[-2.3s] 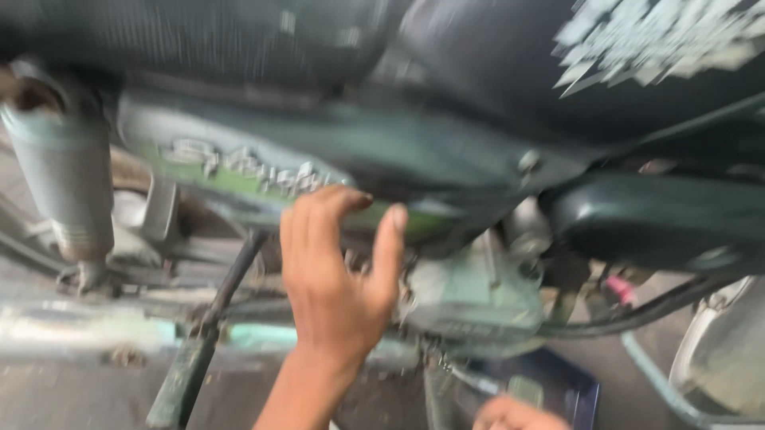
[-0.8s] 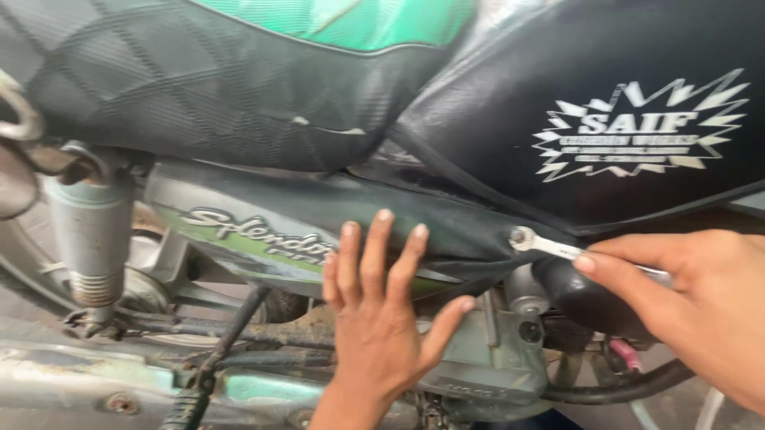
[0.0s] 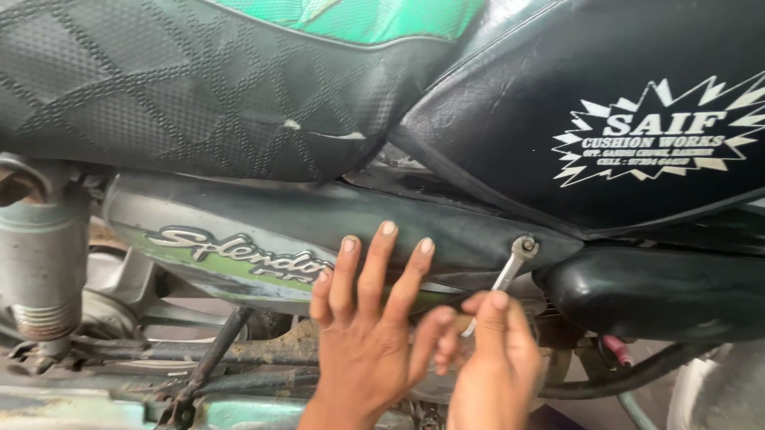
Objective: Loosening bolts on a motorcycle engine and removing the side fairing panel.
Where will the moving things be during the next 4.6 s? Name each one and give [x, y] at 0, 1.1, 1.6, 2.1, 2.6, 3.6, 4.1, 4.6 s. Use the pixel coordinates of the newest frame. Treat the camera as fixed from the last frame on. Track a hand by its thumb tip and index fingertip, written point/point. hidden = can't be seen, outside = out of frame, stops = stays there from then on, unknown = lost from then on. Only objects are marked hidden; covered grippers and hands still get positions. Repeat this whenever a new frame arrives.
silver open-end wrench: [500, 284] [520, 293] [540, 287] [546, 298] [525, 290] [495, 292] [510, 294] [601, 295]
small metal panel bolt: [527, 245] [536, 248] [546, 248] [535, 249] [539, 247] [528, 245] [534, 248] [538, 246]
left hand: [445, 306]/[424, 247] [416, 292]/[427, 252] stops
right hand: [499, 295]/[466, 307] [523, 316]/[493, 331] [549, 302]/[524, 323] [569, 323]/[544, 334] [532, 307]/[494, 327] [499, 314]/[454, 318] [517, 317]/[471, 348] [623, 315]/[611, 332]

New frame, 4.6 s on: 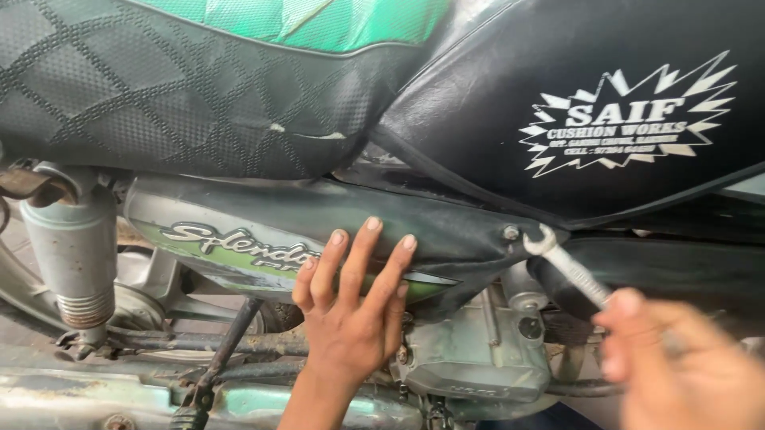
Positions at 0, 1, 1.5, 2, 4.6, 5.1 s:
silver open-end wrench: [583, 279] [639, 232] [636, 326] [633, 411] outside outside
small metal panel bolt: [510, 233] [510, 233] [519, 233] [516, 234] [496, 227] [493, 224]
left hand: [399, 278]/[407, 240] [404, 276]/[412, 238] [508, 245]/[509, 224] [521, 239]/[509, 227] [512, 238]/[487, 222] [491, 239]/[483, 224]
right hand: [602, 297]/[595, 316] [698, 220]/[701, 252] unknown

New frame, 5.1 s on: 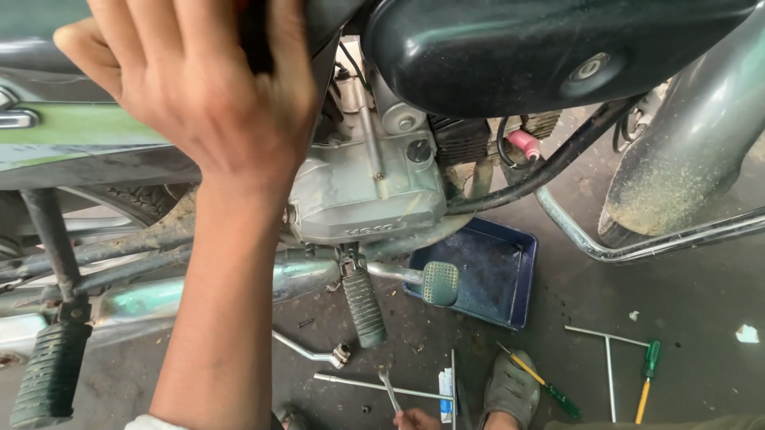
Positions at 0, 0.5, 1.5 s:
silver open-end wrench: [391, 393] [387, 349] [387, 349]
blue plastic tray: [478, 271] [478, 271] [403, 265]
left hand: [274, 14]/outside outside outside
right hand: [398, 411]/[397, 419] [439, 381]/[424, 380] [422, 299]/[417, 302]

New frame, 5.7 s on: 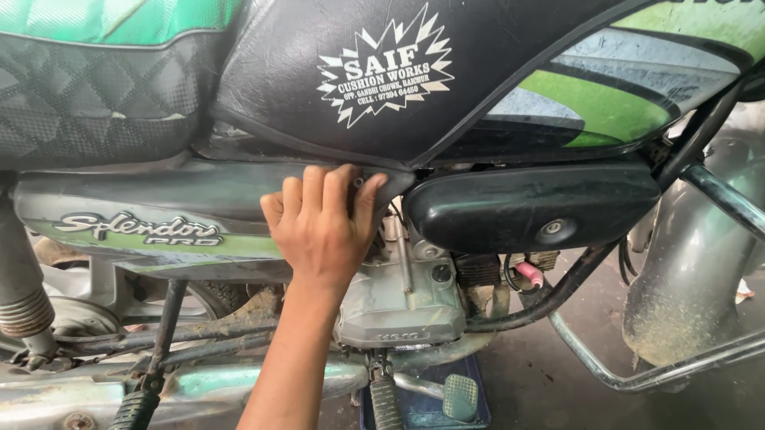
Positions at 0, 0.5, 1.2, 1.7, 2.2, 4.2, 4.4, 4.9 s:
green and grey Splendor side panel: [203, 215] [203, 215] [256, 227] [242, 230] [259, 226] [279, 229] [278, 226] [284, 213]
key with white tag keychain: hidden hidden hidden hidden hidden hidden [399, 349] [339, 365]
left hand: [379, 172]/[349, 170] [350, 164]/[333, 173] [101, 299]/[142, 285] [100, 269]/[143, 246] [115, 259]/[152, 238] [133, 262]/[155, 241] [134, 258]/[157, 236] [128, 267]/[157, 256]

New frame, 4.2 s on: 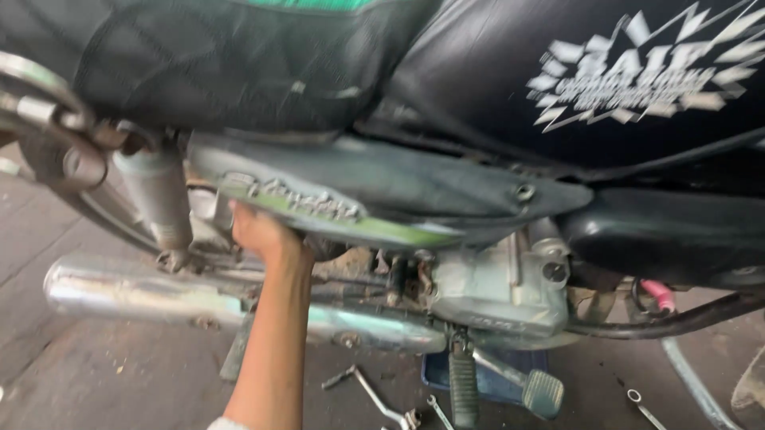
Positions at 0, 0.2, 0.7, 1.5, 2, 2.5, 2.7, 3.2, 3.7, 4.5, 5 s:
green and grey Splendor side panel: [382, 193] [381, 189] [394, 179] [386, 192] [386, 192] [393, 186] [395, 177] [390, 178] [378, 207] [353, 267] [366, 275]
key with white tag keychain: hidden [527, 373] [446, 365] outside [430, 303] [418, 299] [415, 302] [422, 287] [406, 317] [343, 364] [343, 364]
left hand: [236, 203]/[255, 183] [236, 199]/[257, 177] [233, 209]/[256, 199] [437, 390]/[438, 393] [318, 242]/[344, 252] [225, 193]/[255, 194] [232, 183]/[261, 193] [226, 185]/[264, 171] [221, 203]/[259, 184] [212, 190]/[246, 188] [211, 216]/[244, 201]
right hand: outside/[719, 229] [568, 324]/[546, 320] [458, 365]/[464, 323] outside/[478, 427] [434, 296]/[440, 291] [421, 286]/[430, 283] [420, 294]/[427, 286] [419, 267]/[426, 282] [426, 300]/[405, 315] [430, 341]/[447, 300] [472, 293]/[490, 247]

